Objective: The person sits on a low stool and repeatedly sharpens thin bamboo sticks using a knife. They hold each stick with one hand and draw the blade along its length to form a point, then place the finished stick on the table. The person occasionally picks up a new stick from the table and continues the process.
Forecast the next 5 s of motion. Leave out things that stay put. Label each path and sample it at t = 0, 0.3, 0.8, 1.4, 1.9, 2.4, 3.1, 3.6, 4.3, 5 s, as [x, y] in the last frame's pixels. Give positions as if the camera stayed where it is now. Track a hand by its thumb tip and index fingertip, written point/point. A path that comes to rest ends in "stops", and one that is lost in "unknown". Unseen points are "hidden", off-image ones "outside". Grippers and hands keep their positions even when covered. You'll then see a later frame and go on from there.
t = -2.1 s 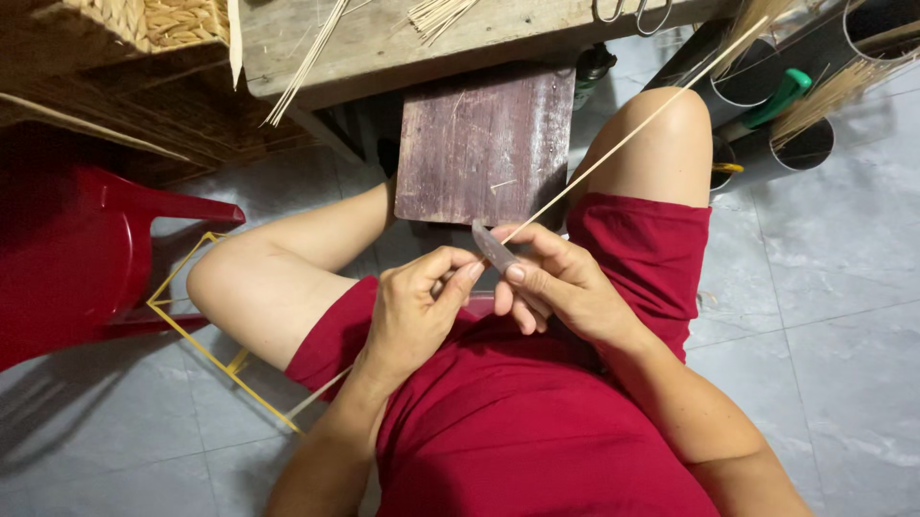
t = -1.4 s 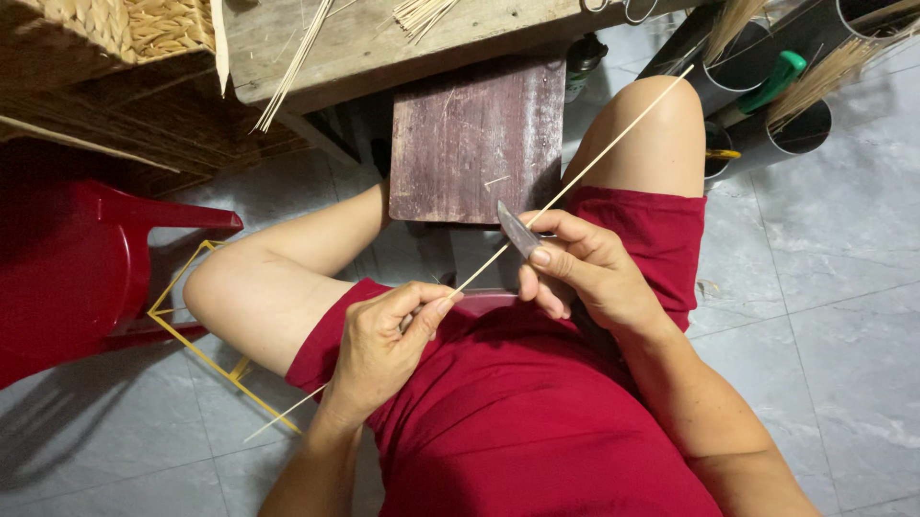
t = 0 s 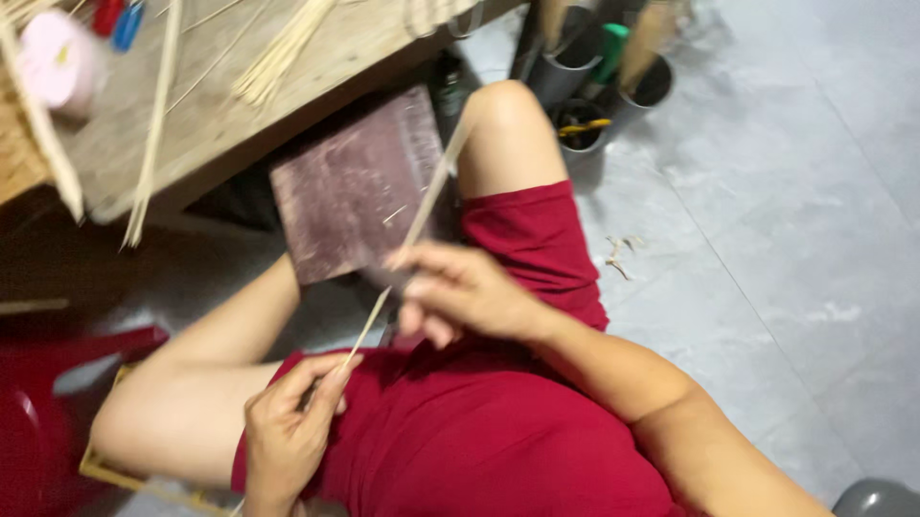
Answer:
black-handled knife: [424, 297] [460, 246] [411, 130] outside outside outside outside outside outside outside
thin bamboo stick: [367, 327] [338, 349] [330, 206] [337, 102] [336, 47] outside [361, 31] [332, 20] [347, 32] [351, 120]
left hand: [339, 368]/[347, 353] [312, 375]/[319, 363] [308, 219]/[317, 214] [324, 94]/[329, 91] [318, 27]/[326, 31] outside [347, 19]/[361, 24] outside outside [363, 82]/[373, 85]
right hand: [413, 284]/[386, 260] [450, 215]/[435, 197] [394, 107]/[371, 98] outside outside outside outside outside outside outside

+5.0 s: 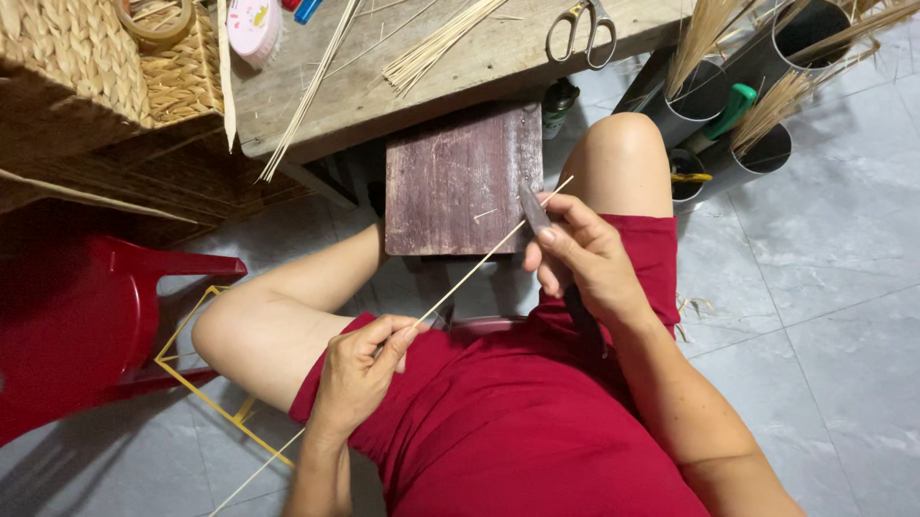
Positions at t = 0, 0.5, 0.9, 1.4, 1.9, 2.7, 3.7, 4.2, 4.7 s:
black-handled knife: [562, 270] [565, 290] [554, 279] [584, 276] [548, 297] [605, 221] [619, 282] [621, 302] [627, 318]
thin bamboo stick: [395, 342] [391, 354] [398, 346] [402, 359] [381, 365] [367, 245] [408, 289] stops
left hand: [409, 330]/[419, 326] [411, 333]/[423, 329] [414, 335]/[424, 332] [414, 348]/[422, 342] [393, 356]/[403, 351] [433, 218]/[436, 208] [350, 167]/[346, 161] [340, 151]/[327, 145] [336, 145]/[327, 145]
right hand: [549, 234]/[535, 204] [549, 251]/[533, 213] [538, 244]/[526, 224] [575, 232]/[555, 219] [534, 263]/[517, 232] [612, 172]/[597, 153] [623, 237]/[602, 221] [619, 257]/[599, 242] [622, 274]/[602, 258]

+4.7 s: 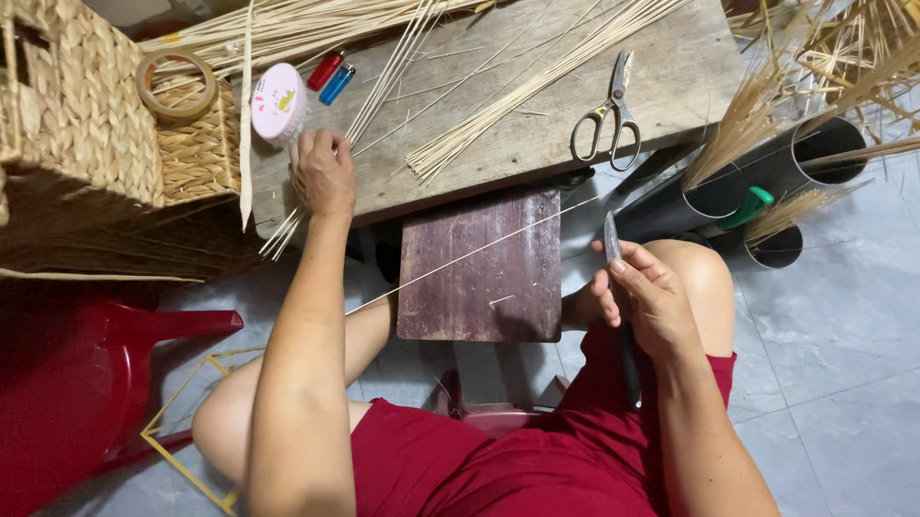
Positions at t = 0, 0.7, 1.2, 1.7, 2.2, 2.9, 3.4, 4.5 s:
black-handled knife: [622, 304] [615, 311] [607, 306] [557, 363] [546, 341] [592, 325] [697, 296] [544, 338]
thin bamboo stick: [359, 118] [338, 124] [348, 142] [455, 297] [455, 345] [439, 359] [414, 325] [425, 335]
left hand: [349, 130]/[340, 129] [332, 124]/[327, 118] [348, 143]/[350, 147] [438, 309]/[449, 305] [410, 387]/[425, 382] [386, 403]/[400, 402] [376, 380]/[386, 370] [380, 371]/[380, 358]
right hand: [619, 262]/[599, 247] [607, 263]/[587, 248] [601, 259]/[582, 242] [528, 318]/[515, 270] [527, 312]/[514, 282] [588, 287]/[575, 266] [714, 254]/[716, 218] [525, 317]/[507, 270]

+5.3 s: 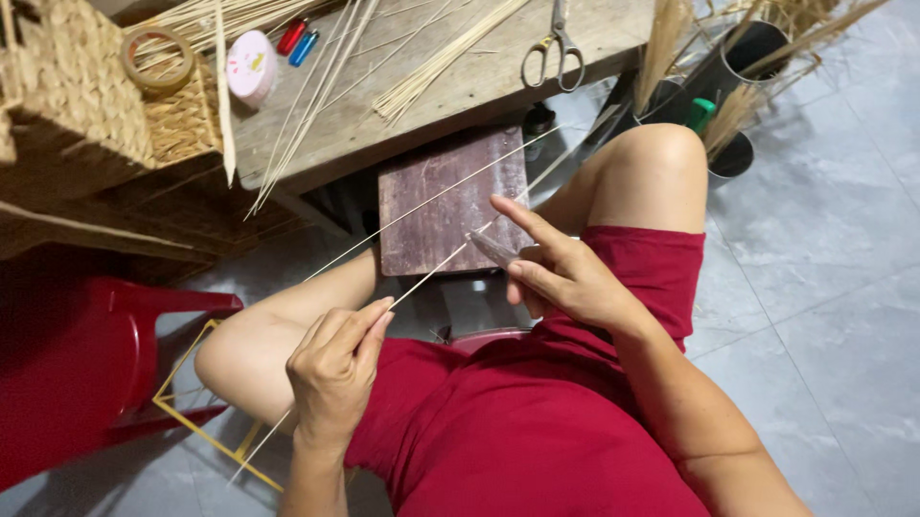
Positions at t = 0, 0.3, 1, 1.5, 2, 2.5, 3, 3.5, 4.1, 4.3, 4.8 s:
black-handled knife: [528, 276] [556, 266] [528, 277] [579, 266] [531, 275] [496, 289] [550, 245] [605, 238] [545, 260] [547, 254] [537, 268]
thin bamboo stick: [428, 274] [439, 278] [423, 272] [420, 272] [417, 277] [436, 263] [445, 283] [449, 280] [462, 246] [465, 245] [471, 242]
left hand: [386, 315]/[383, 301] [398, 315]/[395, 300] [385, 311]/[381, 296] [380, 311]/[377, 298] [388, 313]/[385, 299] [402, 300]/[399, 290] [391, 337]/[393, 327] [384, 338]/[386, 327] [399, 332]/[401, 323] [401, 333]/[403, 322] [424, 328]/[428, 310]
right hand: [513, 267]/[496, 197] [539, 247]/[518, 201] [510, 267]/[495, 197] [551, 213]/[542, 161] [516, 247]/[506, 187] [472, 264]/[457, 235] [540, 209]/[529, 184] [606, 182]/[597, 159] [533, 231]/[532, 170] [539, 221]/[539, 162] [524, 239]/[509, 194]

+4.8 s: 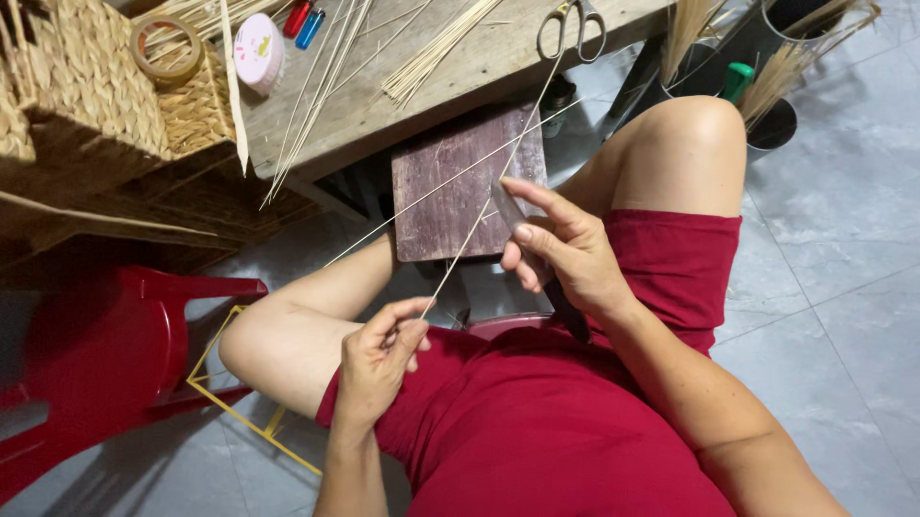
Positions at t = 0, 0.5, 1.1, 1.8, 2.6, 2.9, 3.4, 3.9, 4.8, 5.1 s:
black-handled knife: [538, 261] [651, 214] [536, 265] [644, 227] [641, 215] [551, 249] [480, 325] [557, 269] [572, 256] [628, 224]
thin bamboo stick: [471, 233] [470, 241] [478, 244] [484, 236] [306, 322] [244, 353] [420, 248] [506, 218] [519, 225] [517, 251]
left hand: [423, 322]/[429, 303] [428, 308]/[440, 307] [438, 313]/[453, 314] [439, 309]/[452, 311] [359, 305]/[370, 296] [445, 209]/[452, 198] [324, 269]/[325, 252] [418, 333]/[419, 318] [434, 327]/[445, 314] [414, 352]/[423, 337]
right hand: [523, 232]/[507, 183] [660, 156]/[677, 104] [523, 259]/[504, 192] [654, 167]/[671, 106] [652, 149]/[638, 129] [541, 237]/[515, 216] [468, 321]/[428, 262] [534, 247]/[511, 209] [557, 216]/[542, 195] [624, 181]/[612, 156]

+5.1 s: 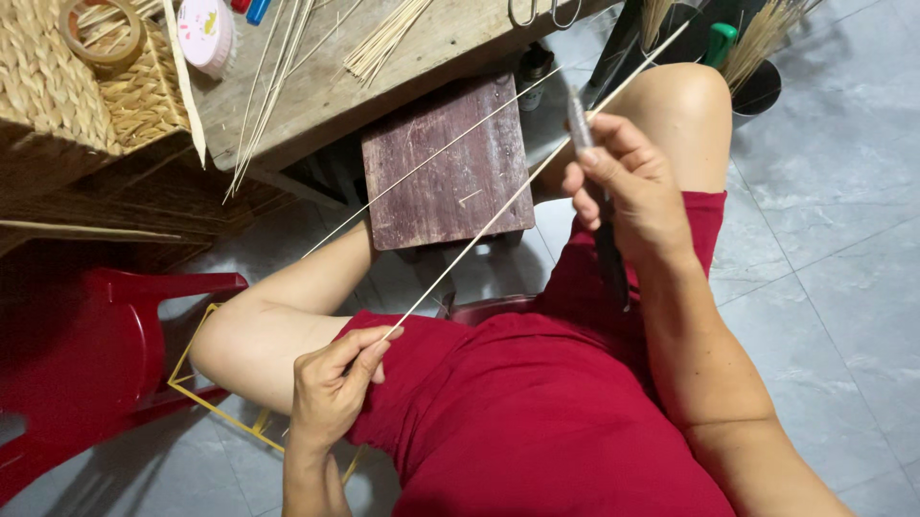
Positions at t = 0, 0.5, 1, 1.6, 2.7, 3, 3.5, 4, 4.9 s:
black-handled knife: [597, 198] [621, 205] [485, 284] [555, 233] [517, 252] [573, 217] [669, 193] [510, 268] [714, 172]
thin bamboo stick: [484, 231] [421, 227] [448, 253] [470, 243] [481, 218] [486, 237] [391, 244] [491, 213] [478, 227]
left hand: [382, 342]/[391, 326] [369, 335]/[389, 332] [402, 331]/[427, 342] [376, 356]/[397, 366] [410, 317]/[434, 327] [385, 340]/[405, 351] [351, 332]/[374, 335] [423, 299]/[441, 292] [349, 337]/[370, 338]
right hand: [591, 152]/[578, 126] [624, 150]/[616, 103] [466, 268]/[440, 245] [537, 189]/[519, 174] [491, 236]/[472, 213] [561, 179]/[549, 163] [677, 134]/[667, 111] [485, 249]/[463, 223] [743, 104]/[747, 85]

